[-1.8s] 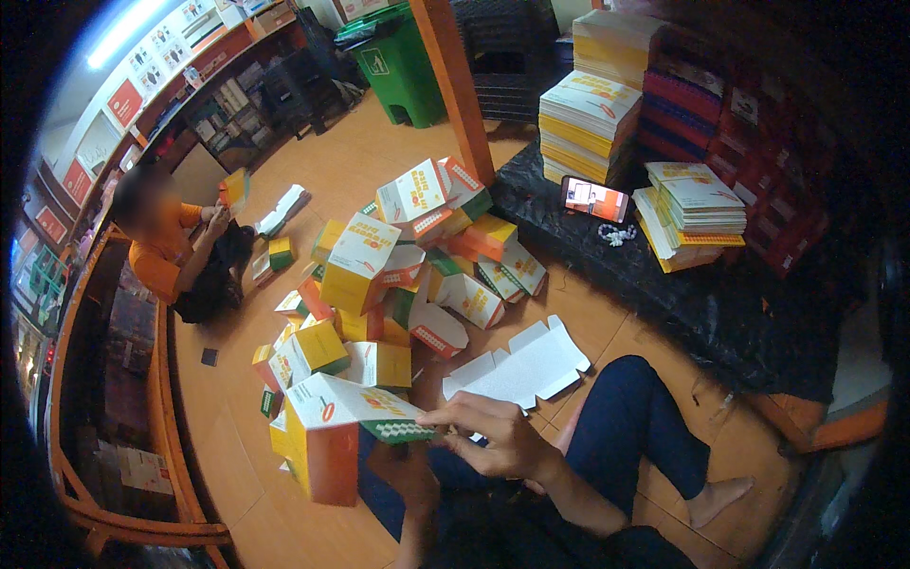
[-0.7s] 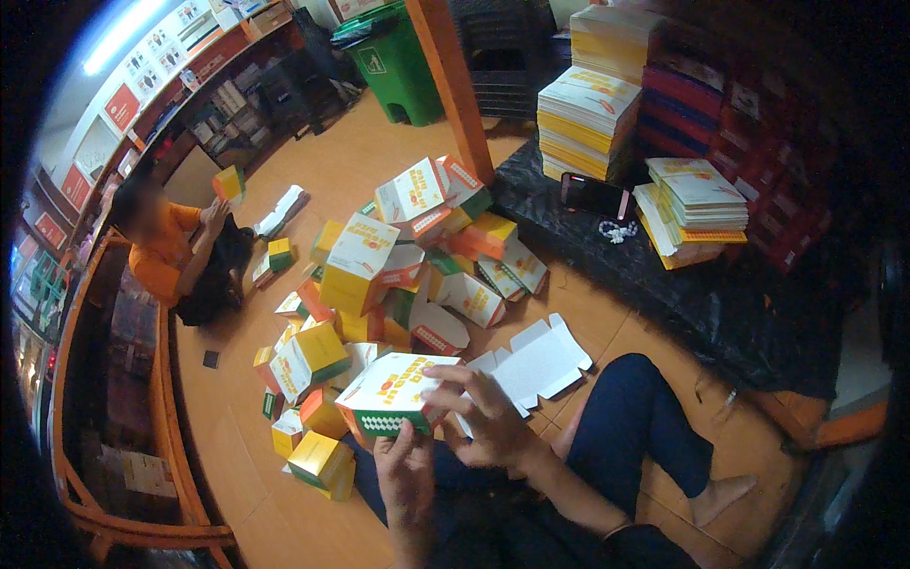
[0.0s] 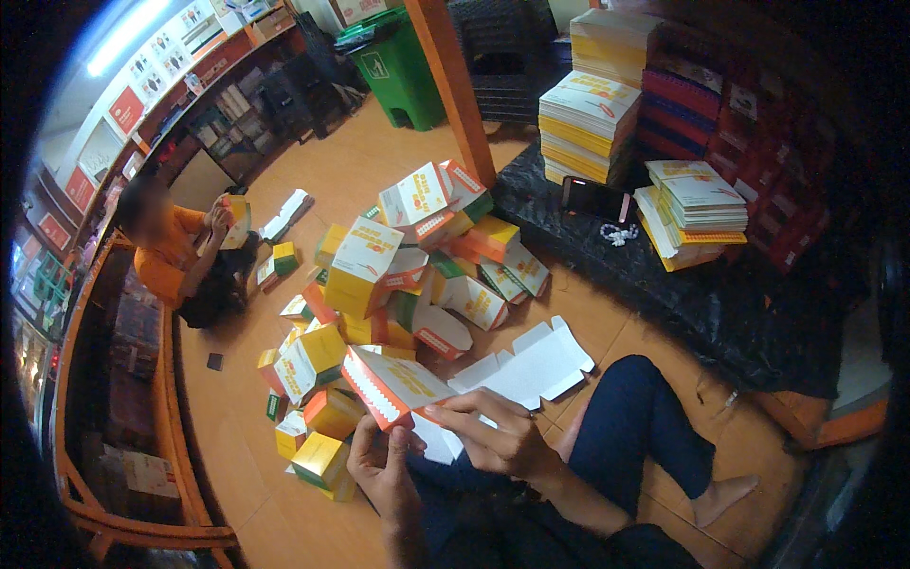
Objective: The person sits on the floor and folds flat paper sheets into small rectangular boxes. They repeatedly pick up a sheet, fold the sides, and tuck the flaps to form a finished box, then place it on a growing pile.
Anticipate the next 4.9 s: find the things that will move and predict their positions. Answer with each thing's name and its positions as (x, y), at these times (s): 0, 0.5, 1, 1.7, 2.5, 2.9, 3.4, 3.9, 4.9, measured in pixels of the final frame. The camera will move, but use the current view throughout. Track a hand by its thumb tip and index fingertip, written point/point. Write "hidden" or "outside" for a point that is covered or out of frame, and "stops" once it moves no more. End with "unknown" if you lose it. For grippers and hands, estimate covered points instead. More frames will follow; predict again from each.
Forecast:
printed paper food box: (401, 398) (405, 432) (401, 416) (352, 420) (384, 470) (383, 467) (374, 458) (413, 461) (381, 455)
left hand: (400, 426)/(394, 414) (417, 434)/(409, 433) (423, 431)/(415, 423) (415, 425)/(388, 411) (429, 454)/(405, 442) (424, 461)/(405, 448) (420, 461)/(409, 446) (428, 452)/(419, 437) (428, 445)/(420, 430)
right hand: (450, 422)/(434, 409) (438, 429)/(431, 418) (429, 426)/(420, 411) (442, 424)/(432, 404) (444, 459)/(446, 441) (443, 457)/(445, 441) (435, 444)/(413, 419) (454, 412)/(451, 380) (451, 428)/(428, 409)

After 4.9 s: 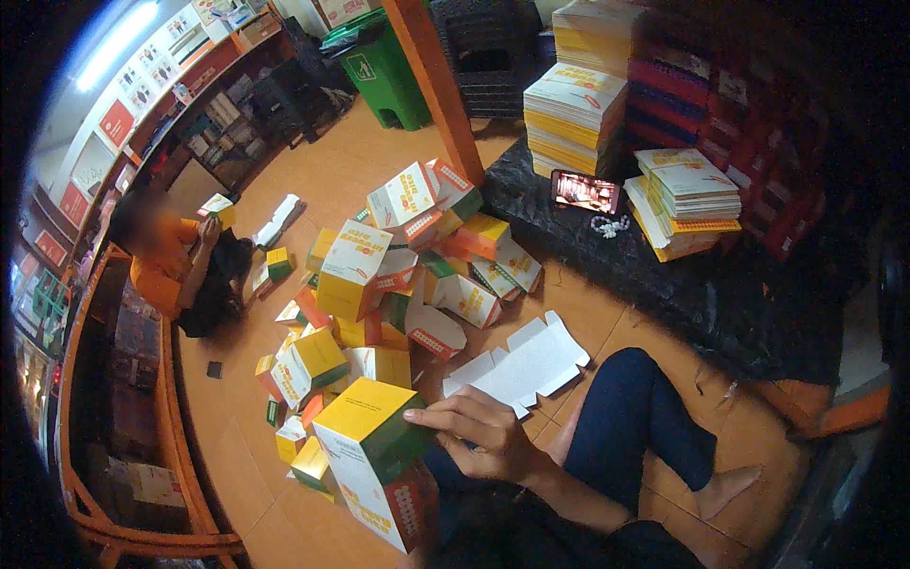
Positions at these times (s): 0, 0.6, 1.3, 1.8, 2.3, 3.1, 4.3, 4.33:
printed paper food box: (375, 458) (385, 468) (442, 392) (459, 413) (444, 452) (440, 390) (313, 451) (314, 452)
left hand: (423, 447)/(415, 431) (421, 439)/(414, 422) (427, 458)/(432, 439) (427, 445)/(413, 407) (392, 428)/(385, 416) (434, 442)/(425, 421) (300, 460)/(291, 456) (301, 460)/(291, 458)
right hand: (443, 429)/(417, 412) (448, 428)/(444, 417) (481, 373)/(468, 338) (465, 379)/(460, 370) (435, 412)/(429, 390) (471, 378)/(464, 372) (467, 408)/(485, 376) (466, 408)/(486, 376)

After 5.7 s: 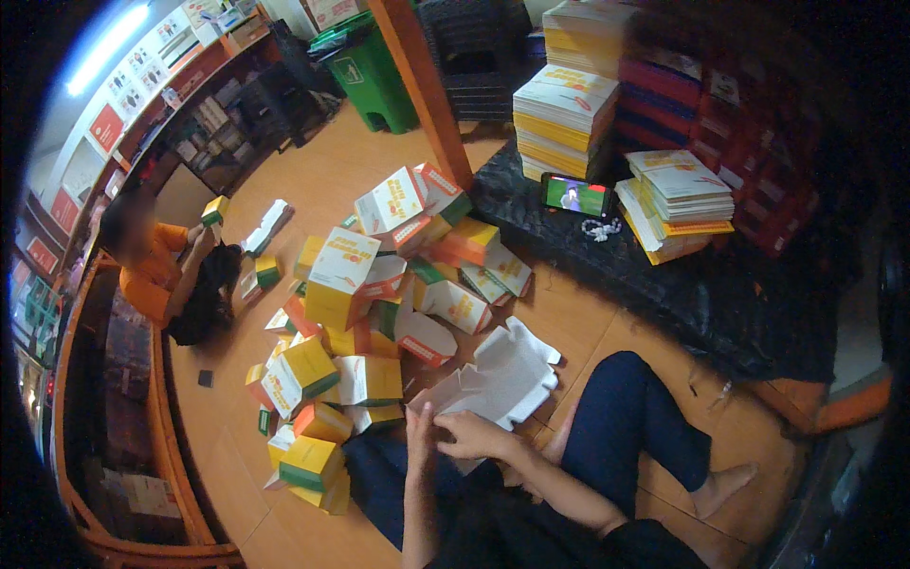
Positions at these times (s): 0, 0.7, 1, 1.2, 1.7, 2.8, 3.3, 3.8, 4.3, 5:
printed paper food box: (483, 393) (440, 464) (463, 494) (437, 431) (491, 421) (462, 418) (772, 416) (476, 416) (607, 400) (421, 400)
left hand: (415, 404)/(428, 396) (403, 449)/(397, 441) (404, 437)/(392, 427) (421, 439)/(408, 436) (393, 445)/(395, 448) (447, 442)/(426, 421) (391, 439)/(374, 424) (431, 439)/(429, 425) (396, 432)/(388, 413) (464, 444)/(436, 418)
right hand: (436, 440)/(436, 427) (432, 436)/(419, 421) (426, 435)/(414, 426) (447, 423)/(440, 401) (421, 452)/(420, 438) (444, 411)/(440, 388) (430, 442)/(417, 425) (438, 423)/(450, 420) (416, 455)/(416, 421) (457, 393)/(457, 390)

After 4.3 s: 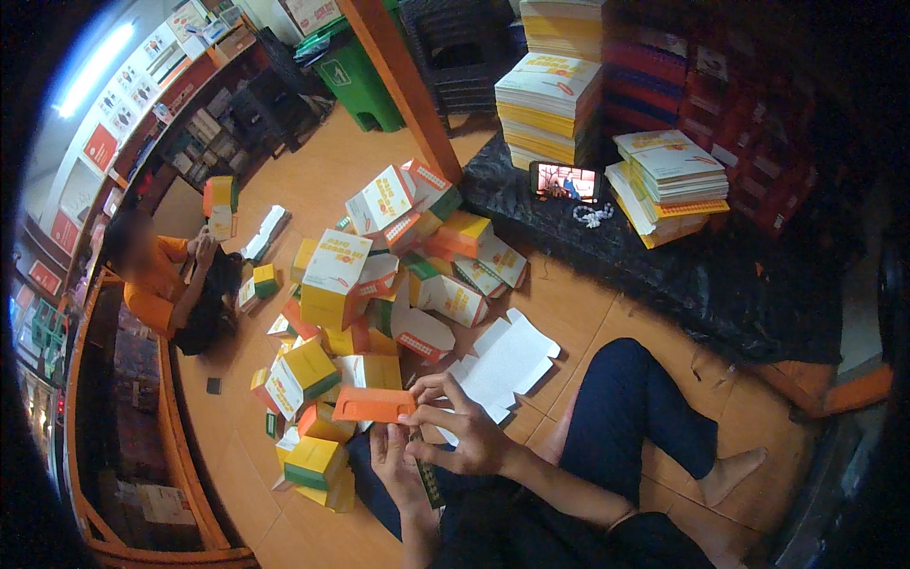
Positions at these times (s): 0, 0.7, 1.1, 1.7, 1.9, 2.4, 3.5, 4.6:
printed paper food box: (387, 413) (364, 403) (342, 442) (373, 423) (374, 425) (419, 404) (394, 434) (385, 412)
left hand: (392, 428)/(385, 410) (461, 438)/(430, 413) (413, 425)/(404, 419) (420, 422)/(427, 419) (417, 422)/(425, 421) (359, 423)/(380, 403) (404, 434)/(395, 432) (356, 435)/(365, 425)
right hand: (410, 451)/(409, 417) (449, 387)/(449, 385) (432, 417)/(424, 405) (439, 419)/(430, 406) (438, 427)/(427, 412) (448, 401)/(439, 376) (420, 433)/(412, 425) (419, 434)/(379, 416)

